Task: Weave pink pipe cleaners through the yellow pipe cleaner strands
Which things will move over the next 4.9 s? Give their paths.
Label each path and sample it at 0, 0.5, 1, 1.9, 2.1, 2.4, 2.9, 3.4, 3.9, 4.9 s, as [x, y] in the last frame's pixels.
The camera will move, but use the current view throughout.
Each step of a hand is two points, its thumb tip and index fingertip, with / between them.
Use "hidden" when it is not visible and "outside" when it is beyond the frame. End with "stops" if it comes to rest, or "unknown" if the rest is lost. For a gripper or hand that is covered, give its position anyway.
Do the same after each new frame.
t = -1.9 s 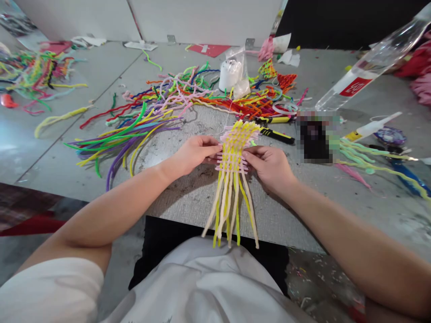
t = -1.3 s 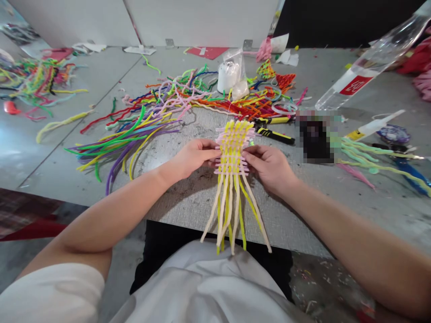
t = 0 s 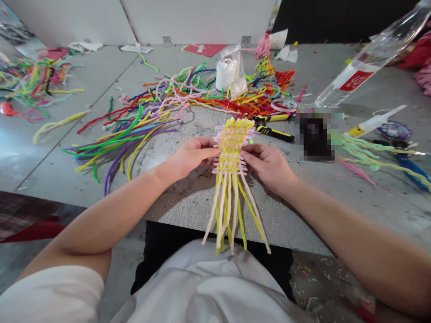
yellow and pink woven pipe cleaner piece: [229, 166] [229, 167] [229, 168] [229, 168] [228, 168] [225, 171] [223, 173] [225, 171] [222, 172] [218, 167]
left hand: [222, 153]/[222, 151] [222, 154]/[221, 152] [224, 156]/[222, 154] [224, 155]/[222, 153] [224, 155]/[223, 154] [233, 159]/[232, 151] [240, 165]/[231, 158] [235, 162]/[232, 154] [237, 165]/[233, 153] [232, 154]/[228, 146]
right hand: [236, 153]/[238, 153] [235, 154]/[238, 154] [238, 158]/[239, 159] [236, 156]/[242, 156] [235, 156]/[244, 158] [237, 159]/[240, 161] [237, 163]/[237, 165] [236, 160]/[237, 161] [236, 160]/[237, 162] [226, 162]/[227, 157]

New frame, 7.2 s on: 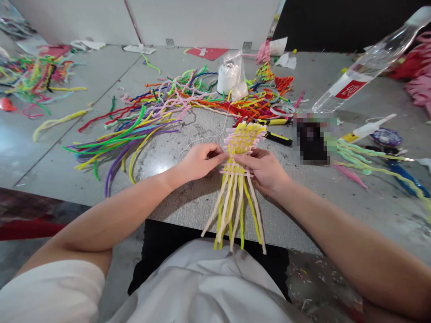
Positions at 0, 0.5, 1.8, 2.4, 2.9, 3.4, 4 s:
yellow and pink woven pipe cleaner piece: [236, 168] [236, 172] [226, 174] [224, 178] [226, 167] [223, 172] [222, 174]
left hand: [229, 157]/[221, 162] [230, 156]/[222, 162] [233, 171]/[232, 172] [232, 174]/[229, 177] [226, 151]/[228, 160] [235, 164]/[234, 165] [235, 171]/[235, 164]
right hand: [231, 157]/[231, 153] [225, 166]/[226, 155] [231, 159]/[254, 114] [233, 158]/[236, 124] [239, 155]/[249, 137] [231, 167]/[237, 141] [233, 163]/[244, 139]

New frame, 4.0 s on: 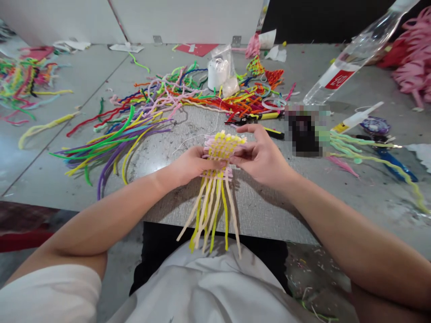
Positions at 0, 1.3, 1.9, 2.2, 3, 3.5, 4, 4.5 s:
yellow and pink woven pipe cleaner piece: [215, 171] [224, 168] [217, 166] [215, 169] [217, 165] [224, 158] [232, 164] [231, 167]
left hand: [229, 167]/[228, 161] [223, 153]/[217, 156] [226, 154]/[223, 145] [228, 160]/[225, 155] [231, 170]/[226, 161] [228, 153]/[223, 156] [230, 161]/[220, 164] [228, 159]/[218, 165]
right hand: [226, 159]/[235, 135] [218, 158]/[217, 155] [223, 155]/[227, 163] [222, 158]/[226, 163] [224, 164]/[227, 168] [233, 151]/[236, 157] [225, 162]/[224, 156] [220, 163]/[221, 155]

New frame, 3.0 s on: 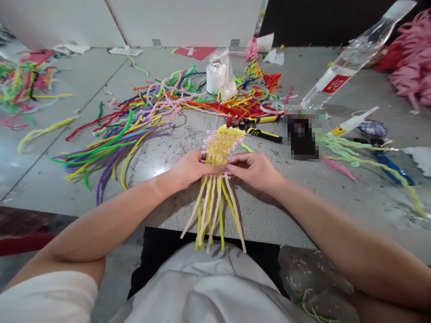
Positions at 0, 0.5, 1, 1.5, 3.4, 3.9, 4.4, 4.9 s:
yellow and pink woven pipe cleaner piece: [215, 170] [222, 163] [230, 169] [229, 172] [221, 172] stops
left hand: [229, 176]/[224, 166] [226, 158]/[222, 160] [228, 166]/[218, 168] [226, 164]/[216, 169] [229, 173]/[220, 177] [230, 172]/[226, 174] [228, 173]/[223, 177] [227, 175]/[219, 179]
right hand: [223, 169]/[225, 172] [231, 156]/[234, 161] [223, 168]/[222, 160] [218, 168]/[219, 159] [222, 158]/[246, 121] [225, 160]/[233, 118] [226, 160]/[233, 123] [227, 160]/[226, 130]

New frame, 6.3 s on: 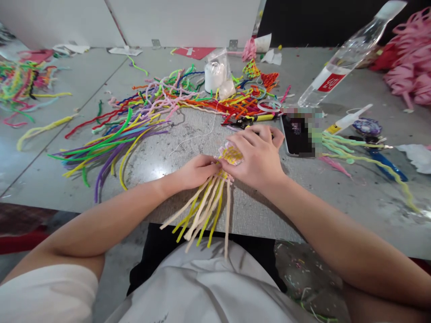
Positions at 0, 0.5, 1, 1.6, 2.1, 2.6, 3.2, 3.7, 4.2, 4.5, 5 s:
yellow and pink woven pipe cleaner piece: [222, 172] [221, 168] [222, 161] [226, 162] [225, 165] [219, 167] [215, 162] stops
left hand: [222, 167]/[220, 176] [223, 161]/[216, 170] [224, 154]/[217, 158] [220, 154]/[217, 159] [223, 154]/[219, 157] [229, 167]/[224, 159] [223, 160]/[222, 157] [228, 161]/[225, 159] [223, 157]/[216, 155] [229, 169]/[219, 163] [228, 168]/[223, 160]
right hand: [222, 155]/[224, 142] [233, 148]/[233, 121] [216, 164]/[217, 154] [216, 160]/[217, 153] [214, 163]/[215, 155] [222, 163]/[223, 159] [220, 155]/[226, 156] [216, 160]/[224, 158] [216, 162]/[223, 166] [219, 159]/[226, 164] [221, 153]/[229, 153]

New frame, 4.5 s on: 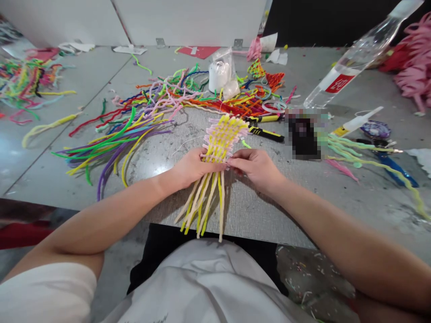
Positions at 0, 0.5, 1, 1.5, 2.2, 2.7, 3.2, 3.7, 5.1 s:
yellow and pink woven pipe cleaner piece: [215, 162] [215, 162] [223, 161] [225, 159] [230, 161] [230, 163] [231, 162] [225, 161] [225, 163]
left hand: [233, 171]/[222, 164] [231, 169]/[226, 161] [225, 158]/[216, 164] [224, 157]/[215, 163] [222, 157]/[219, 161] [224, 158]/[218, 160] [225, 156]/[219, 159] [230, 166]/[227, 163] [230, 166]/[223, 171]
right hand: [223, 160]/[229, 165] [225, 154]/[233, 155] [224, 159]/[231, 145] [222, 160]/[225, 149] [217, 165]/[221, 153] [216, 167]/[220, 154] [217, 166]/[222, 152] [226, 156]/[244, 121] [227, 155]/[231, 164]

